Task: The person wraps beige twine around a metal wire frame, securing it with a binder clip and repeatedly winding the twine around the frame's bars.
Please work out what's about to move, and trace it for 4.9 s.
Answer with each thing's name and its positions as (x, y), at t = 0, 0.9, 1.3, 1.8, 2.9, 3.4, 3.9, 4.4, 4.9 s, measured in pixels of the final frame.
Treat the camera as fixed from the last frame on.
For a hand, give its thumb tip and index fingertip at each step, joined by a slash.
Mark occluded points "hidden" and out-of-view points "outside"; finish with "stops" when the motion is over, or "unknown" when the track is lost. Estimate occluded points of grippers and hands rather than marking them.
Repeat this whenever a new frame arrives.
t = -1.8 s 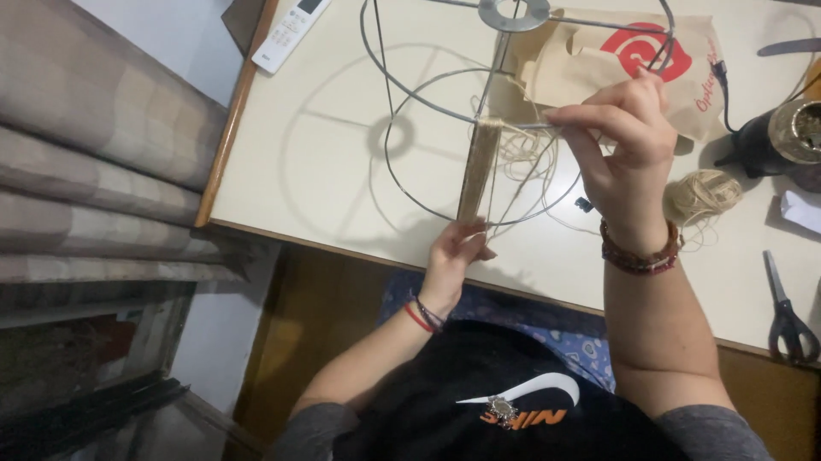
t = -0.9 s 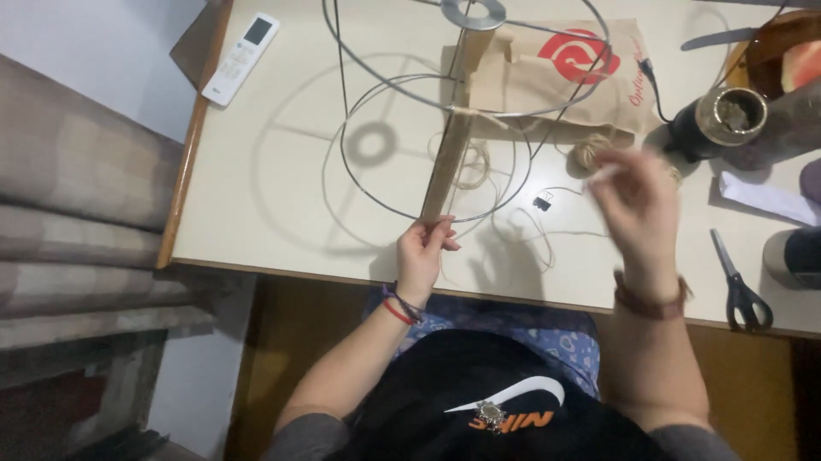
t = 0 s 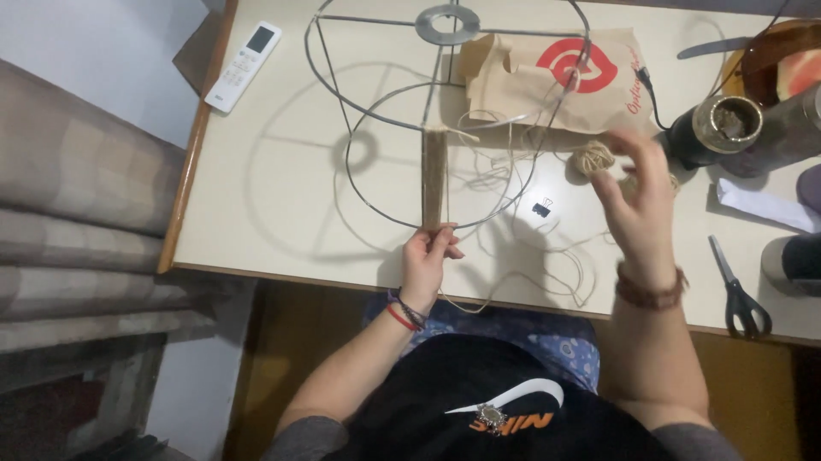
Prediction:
left hand: (447, 229)/(453, 225) (450, 223)/(454, 220) (451, 231)/(453, 228) (452, 218)/(455, 213) (481, 132)/(469, 136) (476, 135)/(469, 141) (472, 136)/(470, 140) (482, 210)/(473, 210) (437, 243)/(446, 237)
right hand: (592, 171)/(598, 140) (569, 230)/(579, 220) (451, 248)/(447, 196) (473, 242)/(452, 227) (501, 125)/(484, 87) (493, 157)/(498, 82) (471, 154)/(478, 152) (494, 141)/(491, 146) (494, 122)/(487, 120)

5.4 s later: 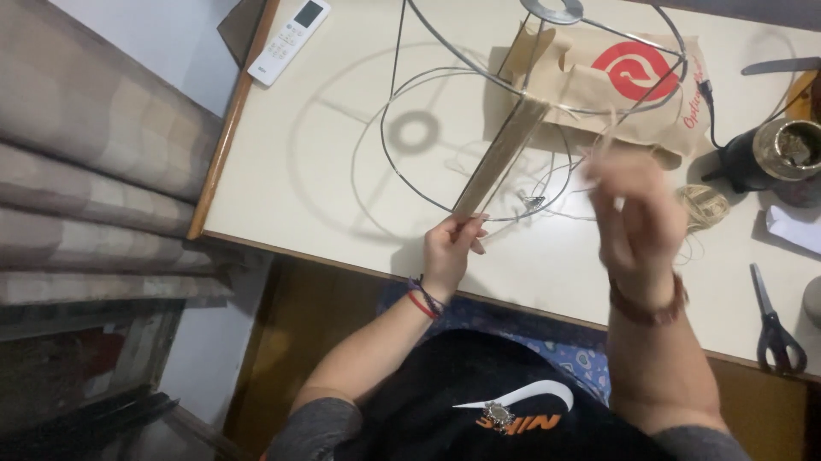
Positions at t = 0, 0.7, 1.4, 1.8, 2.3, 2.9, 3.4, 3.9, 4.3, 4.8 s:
metal wire lampshade frame: (516, 79) (486, 75) (499, 86) (504, 84) (499, 96) (504, 95) (508, 93) (481, 100) stops
left hand: (476, 220)/(485, 218) (470, 214)/(473, 218) (469, 214)/(475, 216) (473, 257)/(463, 236) (503, 130)/(500, 133) (529, 136)/(521, 140) (529, 137)/(521, 141) (500, 265)/(511, 245) (498, 235)/(506, 226) (500, 224)/(507, 226)
right hand: (602, 187)/(596, 192) (556, 232)/(555, 219) (488, 237)/(473, 213) (512, 230)/(479, 202) (539, 186)/(522, 173) (527, 155)/(520, 93) (579, 150)/(589, 115) (537, 156)/(528, 140) (524, 169)/(525, 158) (600, 172)/(593, 165)

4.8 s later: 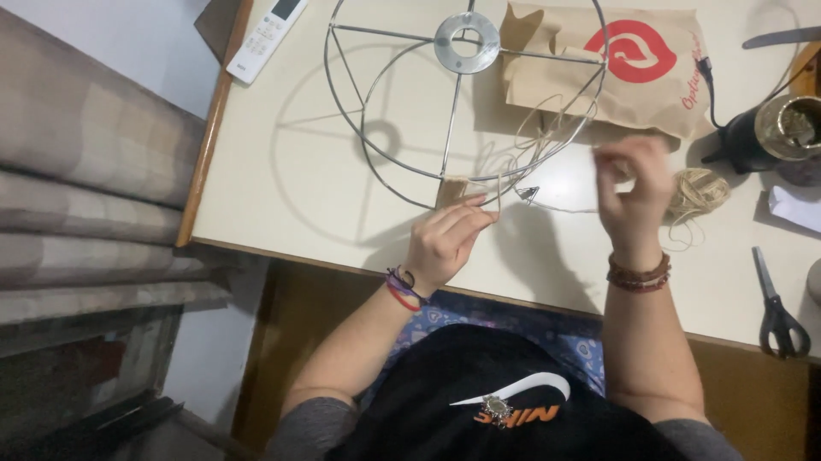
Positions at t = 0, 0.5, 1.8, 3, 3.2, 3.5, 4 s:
metal wire lampshade frame: (462, 90) (461, 88) (458, 82) (459, 96) (464, 104) (469, 113) (478, 116)
large ball of beige twine: (695, 192) (695, 192) (695, 192) (695, 192) (695, 192) (515, 174) (500, 139)
black binder clip: (529, 193) (568, 184) (459, 177) (429, 173) (445, 198) (456, 209) (467, 217)
left hand: (491, 219)/(498, 221) (489, 217)/(499, 218) (483, 250)/(484, 244) (497, 221)/(506, 214) (497, 226)/(503, 218) (485, 237)/(491, 223) (477, 175)/(482, 154)
right hand: (594, 160)/(586, 153) (570, 181)/(567, 181) (659, 181)/(693, 146) (526, 243)/(555, 194) (524, 236)/(510, 219) (492, 184)/(488, 155) (514, 151)/(511, 116)

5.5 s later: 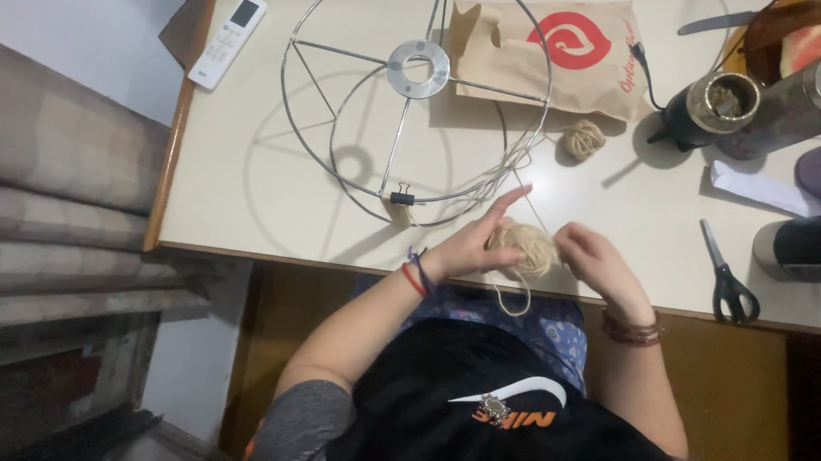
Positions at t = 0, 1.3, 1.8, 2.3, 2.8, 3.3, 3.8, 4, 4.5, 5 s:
metal wire lampshade frame: (418, 105) (419, 108) (400, 76) (407, 76) (431, 103) (425, 96) stops
large ball of beige twine: (523, 250) (556, 230) (531, 224) (452, 148) (445, 145) (447, 130) (486, 93) (560, 172) (489, 234) (535, 240)
black binder clip: (402, 197) (402, 200) (360, 123) (373, 129) (422, 194) (412, 188) stops
left hand: (531, 270)/(531, 209) (461, 239)/(466, 218) (455, 202)/(465, 194) (456, 204)/(468, 195) (453, 219)/(462, 209) (407, 208)/(404, 205) (505, 138)/(481, 59) (565, 223)/(561, 120) (504, 255)/(492, 220) (530, 268)/(550, 202)
right hand: (564, 235)/(562, 247) (540, 251)/(557, 204) (510, 235)/(545, 200) (454, 183)/(482, 126) (458, 210)/(442, 162) (430, 148)/(461, 101) (453, 189)/(494, 129) (502, 223)/(503, 189) (682, 189)/(669, 212) (554, 254)/(559, 243)

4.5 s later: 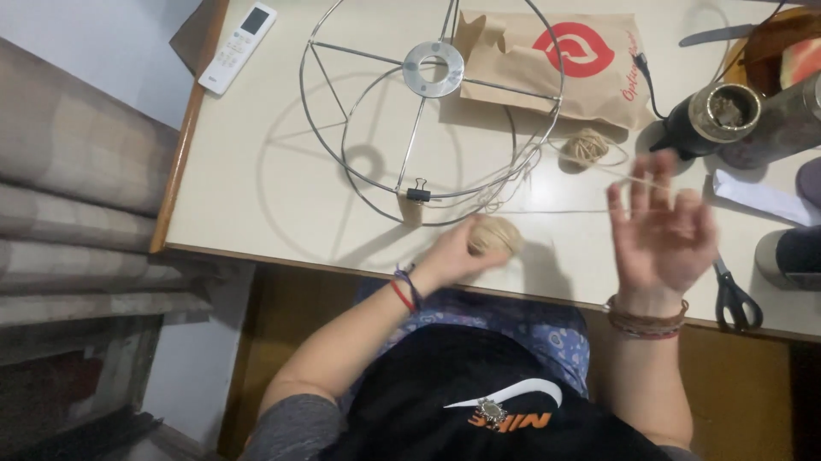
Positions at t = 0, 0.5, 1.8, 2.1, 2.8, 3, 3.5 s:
metal wire lampshade frame: (431, 105) (431, 105) (431, 105) (431, 105) (426, 96) (417, 79) (427, 96)
large ball of beige twine: (493, 239) (540, 245) (575, 249) (589, 245) (548, 250) (505, 210) (474, 148)
black binder clip: (418, 193) (418, 193) (418, 193) (418, 193) (412, 173) (391, 128) (410, 178)
left hand: (508, 261)/(496, 226) (535, 273)/(554, 208) (508, 238)/(522, 212) (559, 266)/(587, 243) (462, 219)/(469, 216) (468, 207)/(475, 202) (459, 222)/(469, 218)
right hand: (684, 197)/(672, 219) (556, 260)/(561, 249) (555, 266)/(575, 231) (565, 262)/(589, 231) (547, 276)/(559, 230) (493, 228)/(524, 202) (517, 221)/(510, 193)

